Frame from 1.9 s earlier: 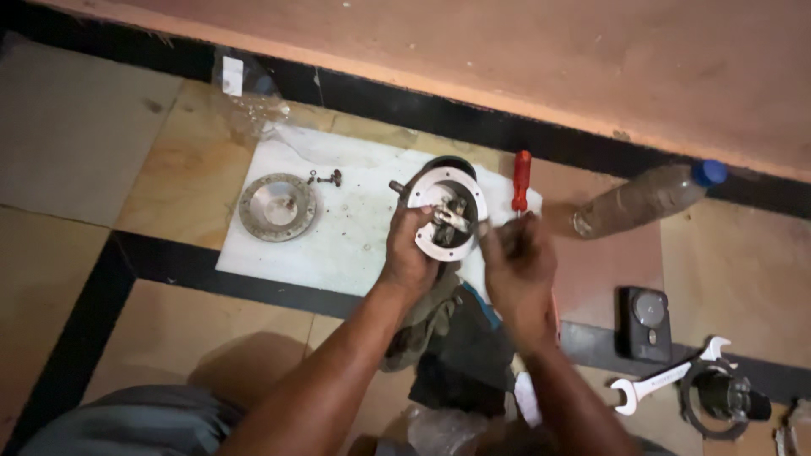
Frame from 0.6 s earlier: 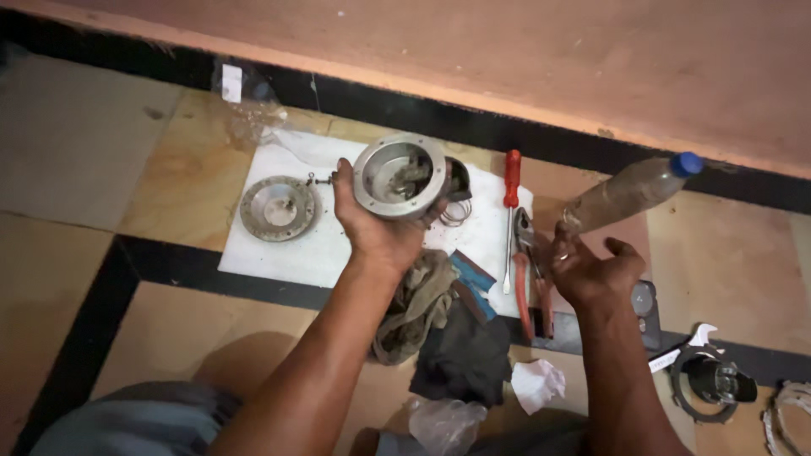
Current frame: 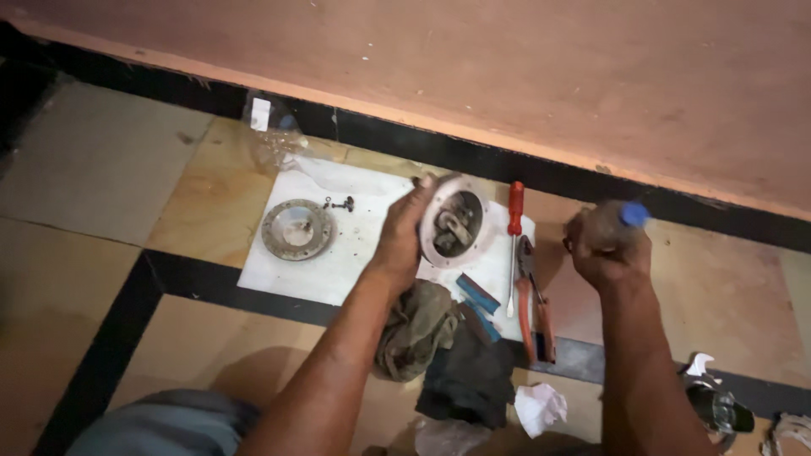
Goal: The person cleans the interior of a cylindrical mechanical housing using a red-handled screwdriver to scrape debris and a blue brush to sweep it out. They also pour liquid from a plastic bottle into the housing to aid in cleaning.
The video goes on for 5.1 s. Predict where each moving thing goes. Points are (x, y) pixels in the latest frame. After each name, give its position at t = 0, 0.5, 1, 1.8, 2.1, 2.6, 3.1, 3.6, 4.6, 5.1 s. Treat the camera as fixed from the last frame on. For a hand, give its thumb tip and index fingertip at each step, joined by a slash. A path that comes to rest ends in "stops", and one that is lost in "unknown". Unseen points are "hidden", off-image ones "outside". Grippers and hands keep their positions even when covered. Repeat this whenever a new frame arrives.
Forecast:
cylindrical metal housing: (452, 222) (477, 259) (491, 279) (494, 295) (488, 284) (492, 283) (492, 260) (476, 261) (464, 260) (462, 275)
plastic bottle with blue cap: (613, 227) (607, 241) (619, 218) (640, 214) (643, 214) (645, 211) (594, 241) (624, 251) stops
red-handled screwdriver: (514, 237) (514, 237) (514, 237) (514, 237) (514, 237) (514, 237) (514, 237) (514, 237) (516, 234) (593, 202)
left hand: (423, 183)/(458, 183) (461, 211)/(490, 218) (474, 229)/(510, 246) (482, 242)/(510, 268) (469, 227)/(503, 253) (463, 235)/(510, 259) (452, 225)/(499, 231) (441, 219)/(487, 230) (446, 215)/(475, 234) (445, 228)/(475, 249)
right hand: (610, 206)/(588, 203) (631, 224)/(612, 218) (613, 207)/(631, 204) (635, 201)/(659, 197) (634, 204)/(671, 201) (638, 198)/(677, 194) (613, 219)/(589, 220) (634, 243)/(590, 246) (502, 265)/(517, 268) (554, 244)/(557, 243)

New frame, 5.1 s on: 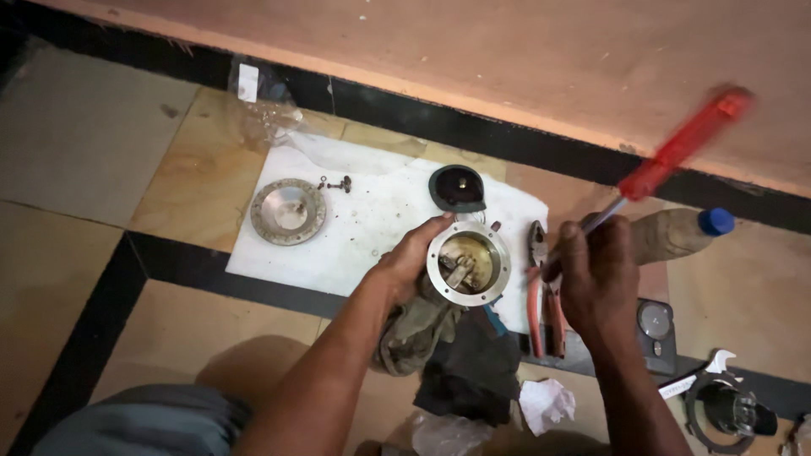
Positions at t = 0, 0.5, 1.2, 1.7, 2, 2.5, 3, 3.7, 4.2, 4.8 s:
red-handled screwdriver: (630, 193) (567, 235) (555, 245) (554, 239) (567, 228) (566, 243) (563, 246) (566, 240) (566, 229) (567, 242)
left hand: (449, 212)/(481, 236) (445, 213)/(475, 231) (438, 208)/(470, 227) (437, 207)/(470, 227) (436, 209)/(470, 223) (440, 211)/(469, 225) (447, 215)/(472, 226) (450, 218)/(478, 236) (442, 213)/(472, 231) (441, 215)/(464, 218)
right hand: (569, 233)/(572, 232) (510, 251)/(515, 249) (507, 254)/(507, 255) (504, 251)/(501, 251) (510, 239)/(508, 242) (511, 251)/(507, 248) (509, 253)/(504, 250) (513, 255)/(501, 256) (509, 250)/(510, 250) (506, 249)/(514, 244)

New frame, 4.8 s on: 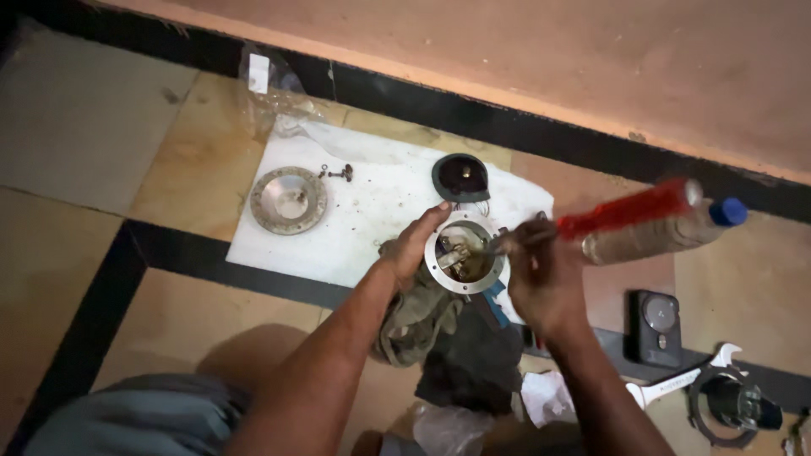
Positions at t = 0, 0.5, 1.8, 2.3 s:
red-handled screwdriver: (572, 228) (572, 219) (581, 207) (568, 213)

